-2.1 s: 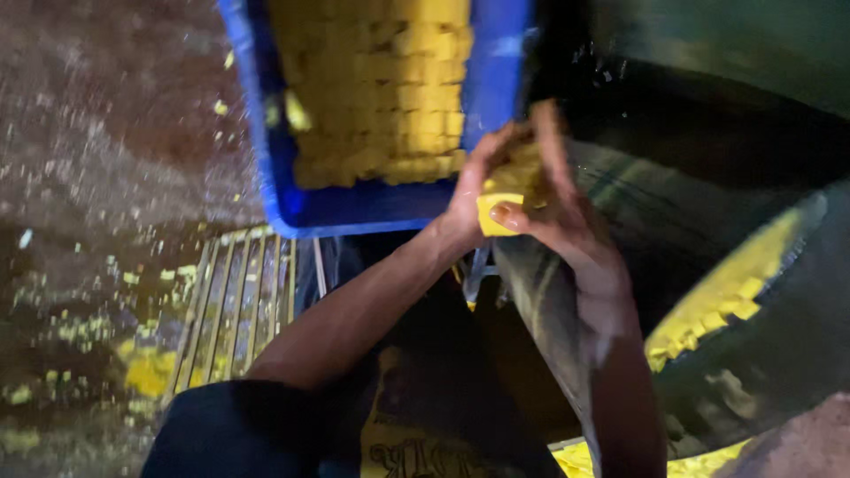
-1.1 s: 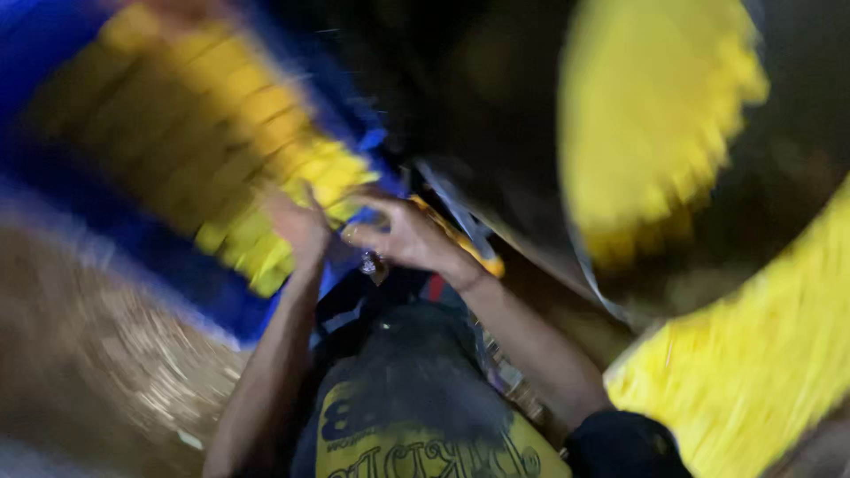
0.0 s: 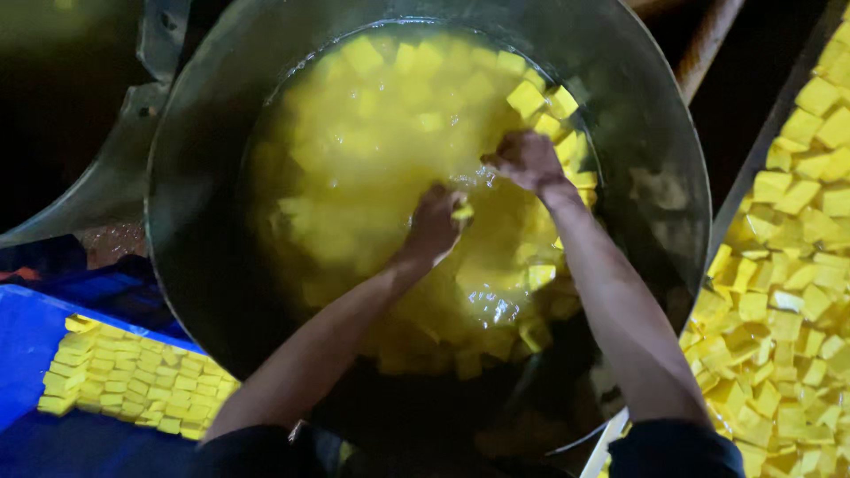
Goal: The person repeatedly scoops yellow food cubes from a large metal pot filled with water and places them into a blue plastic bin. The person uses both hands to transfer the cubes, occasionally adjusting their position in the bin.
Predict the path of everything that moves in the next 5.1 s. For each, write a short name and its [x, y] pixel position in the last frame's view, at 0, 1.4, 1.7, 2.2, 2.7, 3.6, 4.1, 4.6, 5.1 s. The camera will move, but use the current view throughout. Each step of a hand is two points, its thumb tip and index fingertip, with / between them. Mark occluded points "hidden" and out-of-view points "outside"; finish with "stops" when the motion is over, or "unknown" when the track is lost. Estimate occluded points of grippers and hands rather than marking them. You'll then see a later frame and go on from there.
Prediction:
stack of yellow cubes: [461, 211] [430, 125] [406, 122] [103, 297] [193, 398] [163, 470] hidden hidden hidden
left hand: [467, 221]/[465, 196] [394, 92]/[416, 77] [364, 89]/[387, 65] [53, 324]/[52, 270] [190, 376]/[193, 335] [294, 382]/[282, 367] [261, 407]/[246, 401] [287, 362]/[269, 346] [484, 337]/[480, 325]
right hand: [480, 163]/[477, 153] [502, 203]/[503, 178] [500, 181]/[497, 158] [433, 237]/[411, 208] [176, 465]/[157, 419] outside/[151, 451] [211, 456]/[215, 441] [405, 383]/[405, 344] [501, 279]/[502, 279]

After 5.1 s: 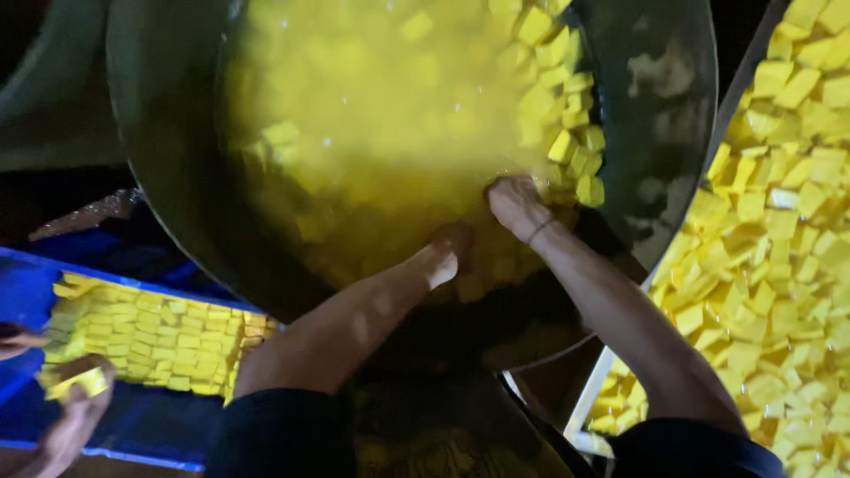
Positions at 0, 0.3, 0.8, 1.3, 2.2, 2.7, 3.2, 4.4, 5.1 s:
stack of yellow cubes: hidden [451, 114] [425, 38] [447, 65] [258, 126] [74, 186] [211, 283] hidden hidden
left hand: [482, 254]/[478, 245] [456, 134]/[462, 125] [432, 20]/outside [425, 11]/[446, 1] unknown
right hand: [496, 196]/[497, 197] [479, 80]/[472, 66] [479, 0]/[481, 5] [450, 67]/[455, 42] [407, 133]/[394, 108] [298, 168]/[302, 154] [194, 336]/[176, 298] [192, 391]/[176, 353] [501, 198]/[501, 199]

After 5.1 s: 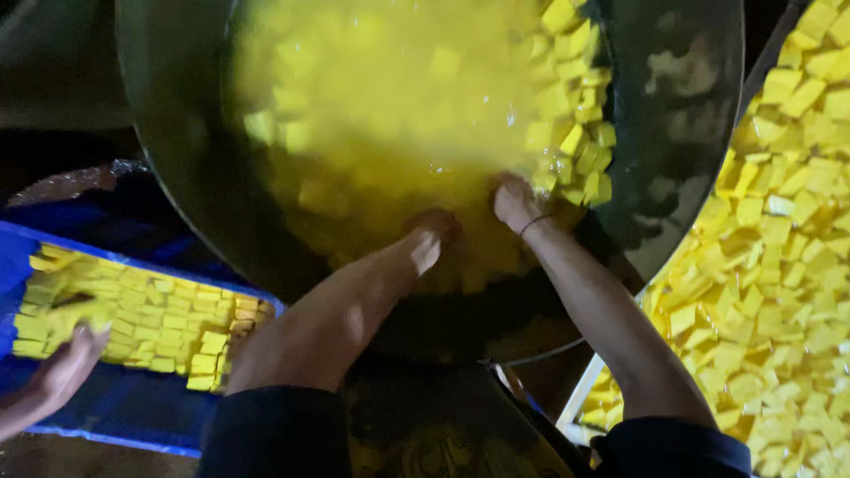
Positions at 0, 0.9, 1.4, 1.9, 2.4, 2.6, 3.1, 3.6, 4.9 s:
stack of yellow cubes: hidden [439, 101] [462, 79] [416, 3] outside [61, 157] [192, 248] [174, 302] hidden
left hand: [446, 245]/[461, 228] [449, 99]/[453, 80] [439, 14]/[470, 3] outside outside [10, 194]/[6, 120] [179, 234]/[185, 195] [133, 316]/[166, 266] [477, 210]/[471, 199]
right hand: [490, 191]/[490, 192] outside [453, 58]/[463, 30] [501, 142]/[500, 129] [407, 45]/outside [374, 87]/[356, 57] [180, 296]/[145, 261] [143, 353]/[152, 318] [530, 191]/[533, 181]

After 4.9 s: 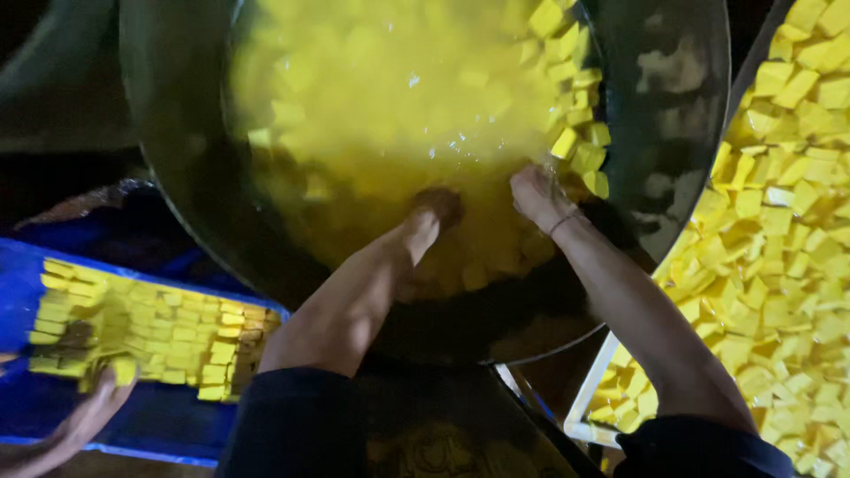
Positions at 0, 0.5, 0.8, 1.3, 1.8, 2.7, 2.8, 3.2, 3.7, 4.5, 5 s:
stack of yellow cubes: hidden hidden hidden [448, 64] [389, 29] [39, 205] [61, 239] [186, 285] [187, 342] hidden hidden
left hand: [463, 214]/[456, 203] [481, 92]/[487, 63] [489, 86]/[485, 55] [426, 15]/[444, 1] outside outside [30, 268]/[22, 218] [175, 275]/[177, 234] [162, 335]/[180, 288] [223, 329]/[183, 343] [455, 182]/[467, 139]
right hand: [514, 192]/[517, 182] [478, 22]/[494, 15] [487, 18]/[489, 21] [459, 73]/[461, 50] [474, 73]/[465, 35] [338, 78]/[319, 68] [311, 141]/[288, 123] [185, 320]/[150, 292] [121, 408]/[127, 390] [151, 384]/[142, 358] [481, 159]/[479, 136]

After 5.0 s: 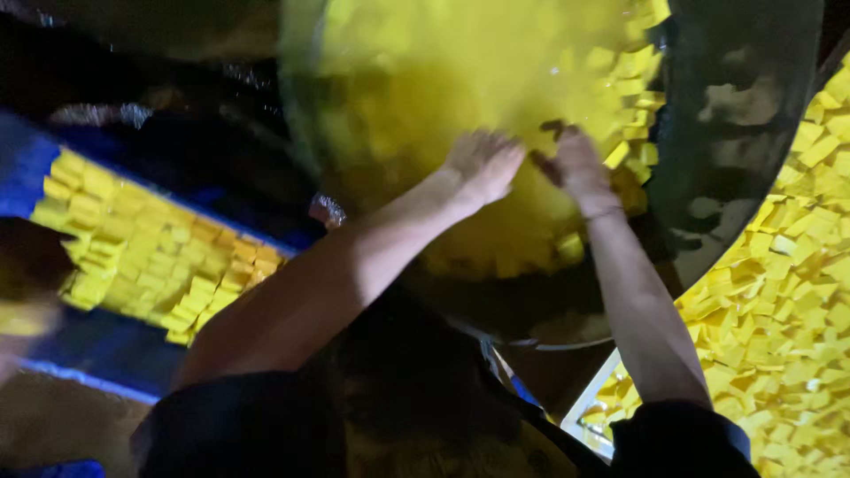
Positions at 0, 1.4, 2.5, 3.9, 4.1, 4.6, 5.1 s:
stack of yellow cubes: hidden [458, 14] outside [244, 204] [241, 229] [212, 237] hidden
left hand: [498, 171]/[518, 131] outside outside [228, 180]/[243, 135] [183, 215]/[234, 166] [176, 309]/[212, 280] [310, 217]/[316, 174]
right hand: [524, 155]/[526, 132] [519, 30]/[509, 11] [511, 132]/[501, 116] [217, 254]/[153, 176] [186, 284]/[175, 242] [185, 273]/[181, 211] [427, 228]/[439, 143]

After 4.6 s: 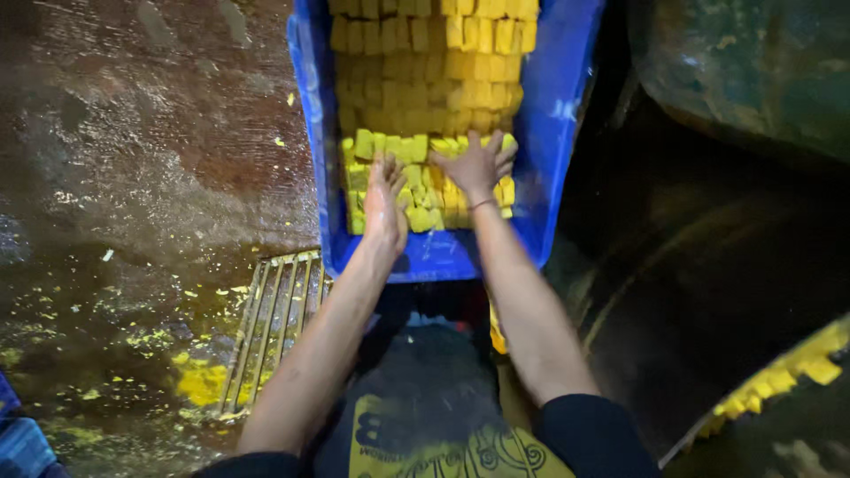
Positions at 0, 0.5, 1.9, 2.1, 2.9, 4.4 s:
stack of yellow cubes: hidden hidden hidden [761, 296] [843, 269] [636, 238]
left hand: [374, 145]/[391, 144] [787, 378]/[807, 353] [710, 273]/[715, 259] [777, 322]/[774, 306] outside [606, 181]/[643, 159]
right hand: [420, 136]/[476, 96] [825, 468]/outside [762, 317]/[771, 284] [731, 326]/[746, 308] [691, 285]/[733, 276] [650, 280]/[684, 237]

